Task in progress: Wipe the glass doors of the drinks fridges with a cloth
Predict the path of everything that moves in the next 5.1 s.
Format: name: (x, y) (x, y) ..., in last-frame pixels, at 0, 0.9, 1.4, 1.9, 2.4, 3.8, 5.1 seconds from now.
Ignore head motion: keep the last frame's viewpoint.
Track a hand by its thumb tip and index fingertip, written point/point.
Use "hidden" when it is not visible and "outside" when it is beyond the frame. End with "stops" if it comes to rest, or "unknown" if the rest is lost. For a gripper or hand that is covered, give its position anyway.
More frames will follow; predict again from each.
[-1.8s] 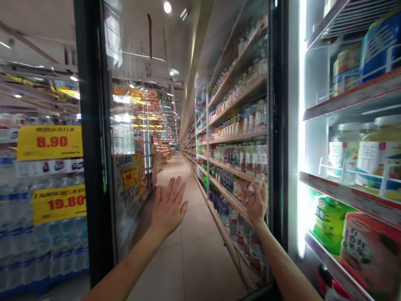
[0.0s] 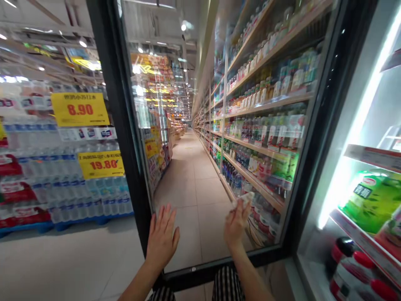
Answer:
small white cloth: (243, 201) (204, 194) (212, 182) (258, 163) (281, 164) (246, 114) hidden
left hand: (175, 225)/(176, 208) (171, 227)/(169, 208) (180, 206)/(178, 188) (193, 194)/(192, 177) (211, 188)/(212, 172) (198, 139)/(197, 117) (184, 92)/(180, 68)
right hand: (233, 212)/(237, 200) (208, 204)/(202, 193) (220, 189)/(213, 180) (245, 179)/(244, 166) (271, 174)/(275, 160) (256, 129)/(250, 115) unknown

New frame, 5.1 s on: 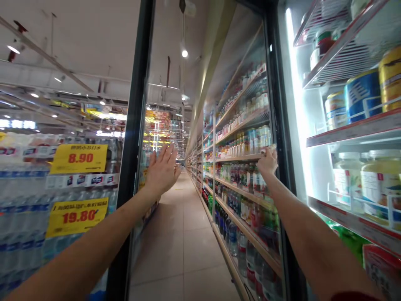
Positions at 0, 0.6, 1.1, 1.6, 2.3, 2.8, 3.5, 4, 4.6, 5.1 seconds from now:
small white cloth: hidden (209, 135) (167, 139) (157, 141) (198, 166) (239, 151) (228, 190) (246, 187) (237, 232) (269, 247)
left hand: (179, 165)/(178, 150) (172, 153)/(169, 139) (155, 149)/(151, 130) (145, 146)/(139, 128) (175, 163)/(174, 147) (198, 177)/(198, 161) (208, 201)/(210, 185) (210, 224)/(213, 207) (210, 259)/(216, 242) (216, 268)/(222, 250)

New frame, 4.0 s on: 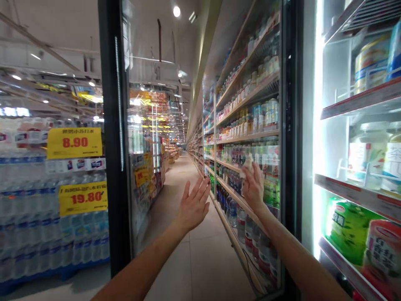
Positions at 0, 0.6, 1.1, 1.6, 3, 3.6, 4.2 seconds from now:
small white cloth: (247, 166) (237, 210) (268, 222) (231, 217) (183, 268) (175, 218) (185, 232)
left hand: (209, 203)/(212, 187) (210, 234)/(216, 219) (215, 241)/(221, 226) (195, 255)/(199, 236) (181, 289)/(190, 282) (175, 250)/(186, 239) (181, 243)/(191, 231)
right hand: (241, 185)/(234, 176) (243, 214)/(233, 207) (267, 229)/(265, 215) (232, 232)/(229, 219) (214, 230)/(214, 217) (211, 246)/(210, 232) (213, 225)/(215, 211)

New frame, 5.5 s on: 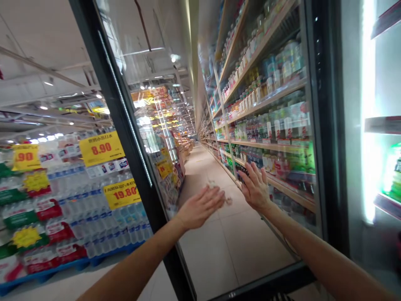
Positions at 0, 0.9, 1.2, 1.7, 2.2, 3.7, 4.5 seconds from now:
small white cloth: (216, 191) (203, 145) (218, 152) (245, 156) (276, 155) (288, 145) (244, 128)
left hand: (211, 202)/(222, 194) (214, 173)/(222, 161) (223, 176)/(233, 167) (246, 173)/(256, 163) (278, 170)/(285, 165) (285, 149)/(293, 143) (241, 142)/(253, 135)
right hand: (244, 182)/(241, 169) (255, 176)/(256, 162) (255, 177)/(257, 161) (273, 177)/(277, 161) (295, 171)/(300, 155) (311, 159)/(318, 142) (277, 148)/(282, 130)

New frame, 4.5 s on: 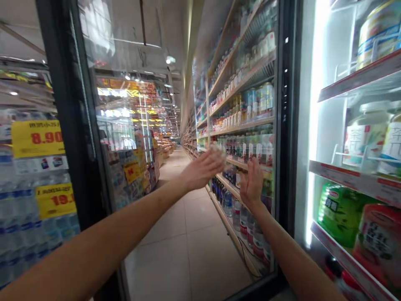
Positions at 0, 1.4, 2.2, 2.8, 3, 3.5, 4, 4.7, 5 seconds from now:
small white cloth: (217, 153) (180, 162) (212, 124) (252, 148) (249, 120) (256, 139) (225, 143) (184, 157) (137, 154)
left hand: (212, 166)/(223, 160) (166, 162)/(181, 153) (217, 147)/(227, 140) (252, 153)/(258, 151) (258, 144)/(265, 140) (256, 155)/(262, 152) (225, 159)/(235, 153) (175, 170)/(190, 164) (143, 173)/(156, 161)
right hand: (243, 175)/(249, 160) (221, 162)/(223, 145) (248, 162)/(251, 146) (277, 163)/(282, 148) (281, 164)/(287, 149) (283, 165)/(292, 149) (262, 163)/(268, 147) (225, 161)/(226, 144) (221, 160)/(222, 144)

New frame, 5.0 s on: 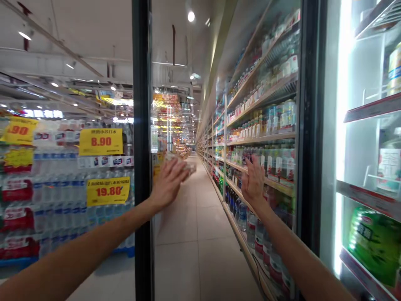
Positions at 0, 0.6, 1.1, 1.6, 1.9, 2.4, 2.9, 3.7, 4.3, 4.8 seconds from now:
small white cloth: (179, 163) (186, 156) (206, 189) (213, 215) (219, 214) (234, 202) (248, 181) (285, 200) (272, 203) (242, 206)
left hand: (180, 178)/(191, 170) (185, 183)/(197, 175) (196, 205)/(208, 202) (204, 222)/(215, 222) (211, 220)/(220, 219) (230, 217)/(239, 214) (247, 208)/(255, 204) (285, 218)/(290, 216) (273, 225)/(279, 223) (239, 225)/(247, 221)
right hand: (243, 173)/(245, 158) (235, 179)/(235, 164) unknown

